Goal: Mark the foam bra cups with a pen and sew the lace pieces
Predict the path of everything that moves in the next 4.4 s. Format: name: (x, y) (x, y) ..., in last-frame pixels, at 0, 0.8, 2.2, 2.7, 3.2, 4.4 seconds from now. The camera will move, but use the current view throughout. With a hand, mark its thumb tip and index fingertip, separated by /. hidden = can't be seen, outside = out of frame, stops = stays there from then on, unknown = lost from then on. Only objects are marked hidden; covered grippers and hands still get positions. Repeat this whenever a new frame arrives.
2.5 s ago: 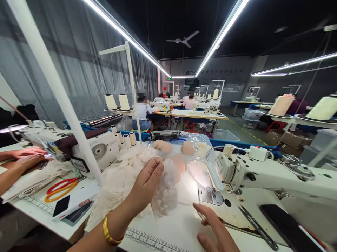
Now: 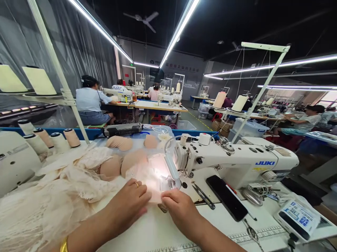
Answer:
sheer cream lace piece: (150, 183) (169, 192) (165, 175) (166, 176) (161, 170) (141, 243)
beige foam bra cup: (154, 190) (171, 194) (167, 179) (168, 180) (162, 173) (151, 250)
left hand: (144, 201)/(146, 207) (166, 195)/(169, 198) unknown
right hand: (167, 199)/(160, 205) (183, 196)/(173, 197) (184, 196)/(174, 191) (184, 195)/(174, 190) (178, 193)/(174, 193) (162, 222)/(158, 211)

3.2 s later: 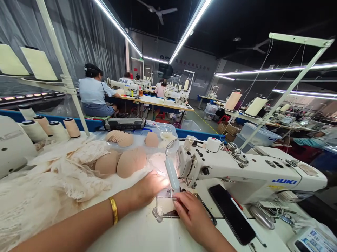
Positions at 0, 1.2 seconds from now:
sheer cream lace piece: (160, 172) outside
beige foam bra cup: (161, 175) outside
left hand: (162, 187)/(164, 193) outside/(152, 248)
right hand: (176, 201)/(172, 199) (155, 238)/(151, 220)

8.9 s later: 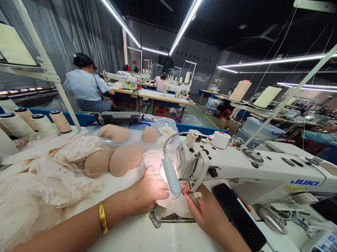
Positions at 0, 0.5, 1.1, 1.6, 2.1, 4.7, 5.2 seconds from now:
sheer cream lace piece: (170, 196) (167, 195) (166, 191) (166, 190) (161, 175) hidden hidden
beige foam bra cup: (172, 198) (169, 197) (167, 193) (166, 188) (161, 176) hidden hidden
right hand: (189, 193)/(186, 191) (182, 211)/(175, 213) (180, 211)/(175, 216) (181, 203)/(173, 201) (181, 199)/(174, 190) unknown

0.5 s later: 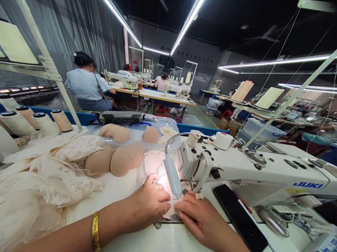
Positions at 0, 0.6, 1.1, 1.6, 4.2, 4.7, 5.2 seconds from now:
sheer cream lace piece: (167, 196) (167, 192) (166, 191) (162, 175) hidden hidden hidden
beige foam bra cup: (170, 197) (168, 193) (166, 188) (162, 176) hidden hidden hidden
black thread snips: hidden hidden hidden hidden (208, 212) (208, 212) (201, 206)
left hand: (162, 205)/(159, 211) (171, 210)/(165, 213) (169, 200)/(166, 206) (161, 180)/(166, 180) outside unknown
right hand: (183, 212)/(176, 214) (181, 212)/(176, 217) (182, 204)/(174, 202) (181, 200)/(175, 190) unknown

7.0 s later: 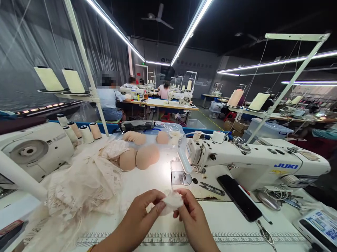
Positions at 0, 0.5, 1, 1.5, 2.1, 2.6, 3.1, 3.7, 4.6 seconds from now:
sheer cream lace piece: (172, 202) (162, 205) (149, 209) (151, 208) (151, 211) (156, 216) (186, 225) (162, 219) (178, 188)
beige foam bra cup: hidden hidden hidden (126, 158) (126, 158) (141, 205) (171, 202) (170, 200) (179, 186)
left hand: (168, 205)/(168, 209) (159, 195)/(143, 203) (140, 172)/(140, 164) (128, 161)/(130, 155) (126, 155)/(126, 156) (154, 183)/(153, 185) (150, 207)/(155, 177) (164, 199)/(158, 193) (173, 189)/(171, 196)
right hand: (176, 197)/(174, 197) (182, 191)/(181, 200) (172, 192)/(175, 190) (172, 189)/(174, 185) (169, 189)/(171, 191) (165, 190)/(172, 189) (181, 197)/(185, 191) (182, 189)/(182, 183) (189, 191)/(182, 193)

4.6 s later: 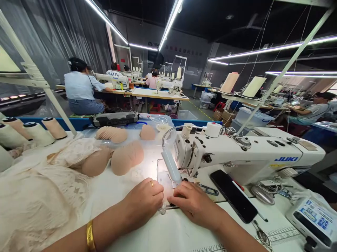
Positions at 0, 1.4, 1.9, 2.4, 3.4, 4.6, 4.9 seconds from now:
sheer cream lace piece: (164, 196) (169, 188) (168, 187) (165, 178) (154, 217) (159, 237) (159, 231)
beige foam bra cup: (166, 194) (170, 187) (169, 185) (165, 178) (159, 218) (163, 240) (161, 233)
left hand: (158, 199)/(156, 208) (167, 185)/(170, 189) (169, 184)/(172, 187) (164, 184)/(166, 188) outside/(173, 248) (154, 211)/(164, 210) (159, 210)/(168, 213)
right hand: (178, 199)/(170, 202) (183, 192)/(171, 185) (185, 191)/(173, 186) (179, 191)/(173, 192) (166, 218)/(171, 196) (175, 236)/(178, 196) outside/(177, 197)

